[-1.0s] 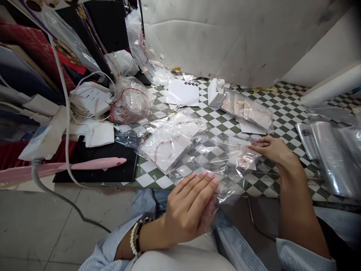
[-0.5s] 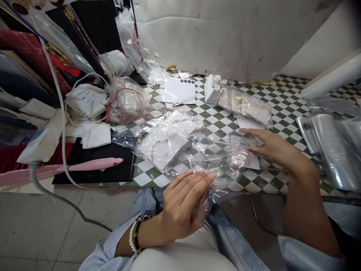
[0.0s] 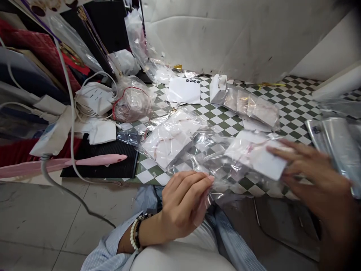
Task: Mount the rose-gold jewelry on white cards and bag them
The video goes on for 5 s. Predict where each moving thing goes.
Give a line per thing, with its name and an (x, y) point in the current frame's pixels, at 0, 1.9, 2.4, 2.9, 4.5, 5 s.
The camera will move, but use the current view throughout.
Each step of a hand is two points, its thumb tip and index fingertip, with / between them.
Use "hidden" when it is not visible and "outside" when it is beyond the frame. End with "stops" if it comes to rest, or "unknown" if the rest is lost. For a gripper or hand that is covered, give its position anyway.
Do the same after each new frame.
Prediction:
clear plastic bag with warning print: (193, 156) (188, 156) (193, 149) (184, 64) hidden (261, 140)
white card with rose-gold jewelry: (257, 154) (184, 125) (183, 123) hidden hidden hidden
left hand: (204, 189)/(213, 181) (224, 217)/(224, 206) (192, 185)/(203, 177) unknown
right hand: (271, 167)/(280, 179) (177, 143)/(173, 130) unknown

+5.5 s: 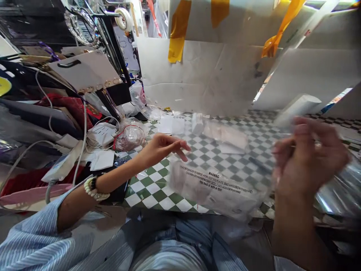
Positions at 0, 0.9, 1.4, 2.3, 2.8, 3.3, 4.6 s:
clear plastic bag with warning print: (202, 165) (204, 171) (205, 170) (209, 172) (206, 172) (206, 172) (202, 169)
left hand: (187, 143)/(190, 153) (191, 147)/(185, 145) (189, 128)/(187, 124) (173, 167)/(179, 177) (169, 172)/(179, 184) (167, 173)/(177, 183) (192, 157)/(201, 147)

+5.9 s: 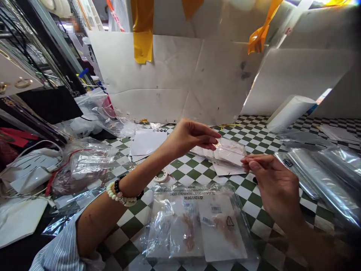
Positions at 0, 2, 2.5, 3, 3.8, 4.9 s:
thin adhesive backing strip: (231, 151) (240, 169) (238, 169) (237, 165) (235, 158) (233, 171)
right hand: (250, 161)/(250, 161) (245, 160)/(248, 161) (242, 161)/(244, 162) (236, 167)/(242, 165) (244, 163)/(243, 169) (239, 173)/(235, 175)

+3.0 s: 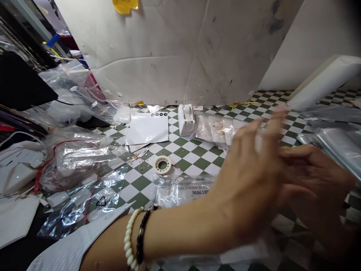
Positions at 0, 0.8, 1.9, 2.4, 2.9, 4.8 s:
clear plastic bag with warning print: (189, 194) (189, 194) (189, 194) (189, 194) (189, 194) (213, 228)
thin adhesive backing strip: (264, 155) (265, 146) (257, 162) (257, 162) hidden hidden
left hand: (311, 186)/(262, 115) (263, 120)/(284, 105) (251, 155)/(271, 142) (245, 170)/(246, 174) (245, 171)/(273, 152) (236, 182)/(226, 170)
right hand: (263, 156)/(271, 155) (276, 152)/(272, 160) (265, 163)/(259, 166) (255, 166)/(260, 171) (268, 152)/(249, 152) (300, 184)/(278, 173)

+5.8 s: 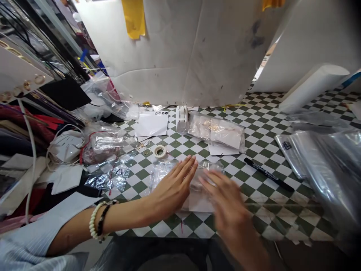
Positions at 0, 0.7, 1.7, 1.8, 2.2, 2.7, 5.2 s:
clear plastic bag with warning print: (192, 188) (191, 186) (232, 146) (240, 150) (232, 163) (230, 151) (234, 119)
left hand: (185, 184)/(199, 163) (179, 182)/(183, 162) (207, 139)/(207, 121) (199, 127)/(196, 111) (205, 135)/(199, 128) (198, 127)/(196, 132) (223, 89)/(214, 74)
right hand: (203, 191)/(192, 171) (200, 181)/(205, 160) (244, 174)/(246, 154) (254, 177)/(257, 159) (248, 175)/(251, 165) (247, 158)/(258, 156) (256, 110)/(253, 113)

